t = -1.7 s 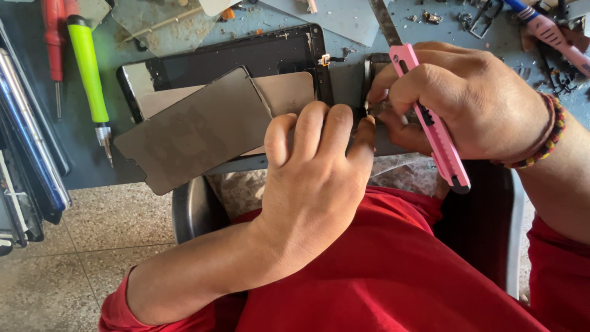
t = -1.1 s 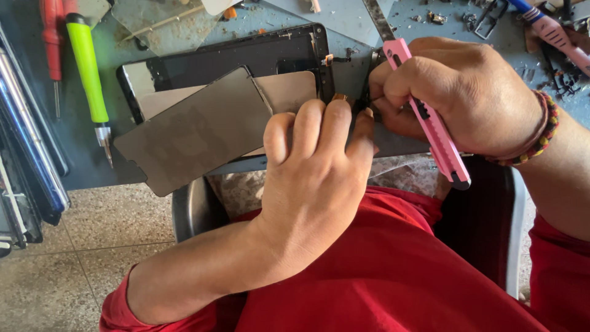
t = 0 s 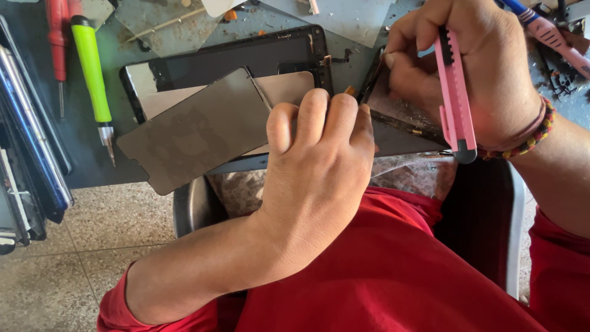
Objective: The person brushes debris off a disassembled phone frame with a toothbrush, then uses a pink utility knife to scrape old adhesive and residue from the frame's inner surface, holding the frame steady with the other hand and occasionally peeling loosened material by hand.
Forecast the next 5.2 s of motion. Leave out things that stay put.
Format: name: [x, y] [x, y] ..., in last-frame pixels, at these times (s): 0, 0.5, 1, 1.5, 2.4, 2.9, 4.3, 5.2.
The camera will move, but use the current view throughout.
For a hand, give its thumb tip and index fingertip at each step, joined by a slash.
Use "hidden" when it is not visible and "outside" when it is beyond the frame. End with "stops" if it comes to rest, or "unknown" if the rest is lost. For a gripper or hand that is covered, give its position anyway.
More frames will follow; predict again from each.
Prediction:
pink utility knife: [452, 69] [456, 57] [442, 68] [425, 67] [424, 57] [408, 55] [426, 29] [512, 3]
orange adhesive strip: [373, 76] [379, 62] [369, 53] [371, 56] [374, 58] [382, 46] [397, 25] hidden
left hand: [352, 140]/[350, 123] [352, 145]/[338, 151] [360, 137]/[349, 118] [354, 137]/[354, 107] [358, 142]/[354, 111] [365, 143]/[354, 131] [356, 137]/[353, 122] [359, 152]/[357, 130]
right hand: [391, 60]/[429, 39] [395, 46]/[433, 34] [389, 70]/[424, 29] [374, 56]/[409, 32] [374, 44]/[403, 23] [383, 51]/[407, 15] [418, 27]/[408, 46] [478, 10]/[484, 12]

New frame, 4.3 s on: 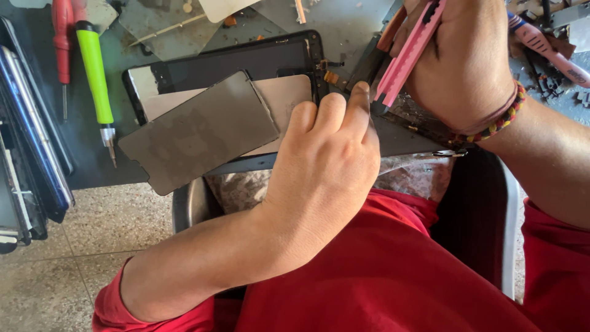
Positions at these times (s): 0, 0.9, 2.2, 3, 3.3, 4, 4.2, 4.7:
pink utility knife: [419, 35] [503, 10] [457, 121] [452, 119] [452, 119] [451, 116] stops
phone frame with silver inner plate: [421, 99] [423, 97] [430, 84] [426, 82] stops
left hand: [353, 139]/[350, 125] [356, 154]/[354, 132] [350, 101]/[365, 71] [360, 83]/[371, 42] [347, 77]/[370, 45] [354, 81]/[357, 85] [359, 85]/[365, 76] [342, 84]/[363, 66]
right hand: [412, 33]/[403, 51] [471, 17]/[477, 19] [423, 138]/[449, 140] [420, 134]/[440, 136] [421, 134]/[440, 135] [423, 135]/[438, 133] stops

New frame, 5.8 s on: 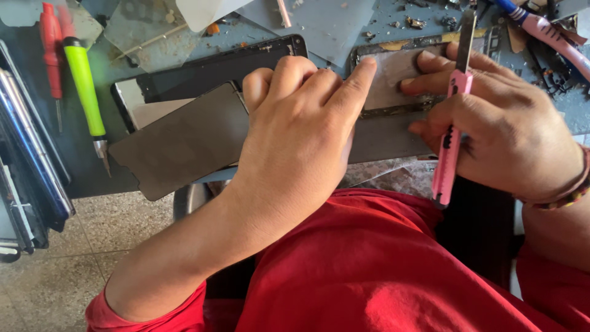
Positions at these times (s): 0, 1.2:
pink utility knife: [455, 111] [453, 179]
right hand: [417, 139]/[440, 127] [409, 138]/[419, 130]

